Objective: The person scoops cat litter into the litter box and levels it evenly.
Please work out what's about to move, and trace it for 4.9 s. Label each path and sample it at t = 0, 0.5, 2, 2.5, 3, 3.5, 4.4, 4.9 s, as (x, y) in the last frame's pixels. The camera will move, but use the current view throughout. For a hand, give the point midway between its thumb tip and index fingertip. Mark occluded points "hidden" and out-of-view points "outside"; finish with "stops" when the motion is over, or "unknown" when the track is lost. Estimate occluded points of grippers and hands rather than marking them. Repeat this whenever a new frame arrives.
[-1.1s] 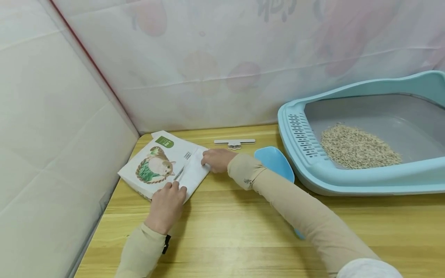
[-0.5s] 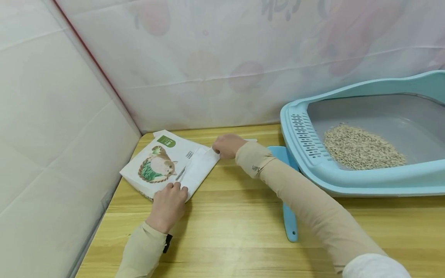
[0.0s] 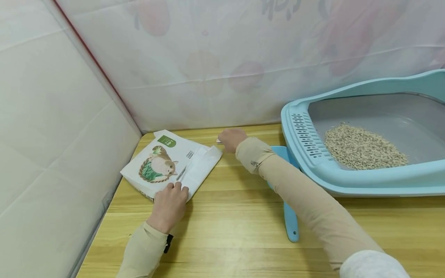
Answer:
white bag sealing clip: (235, 141) (235, 141) (229, 137) (227, 135) (227, 140) (223, 152) (213, 163) (208, 167)
right hand: (234, 145) (236, 144) (236, 136) (237, 132) (235, 135) (232, 146) (228, 156) (222, 159)

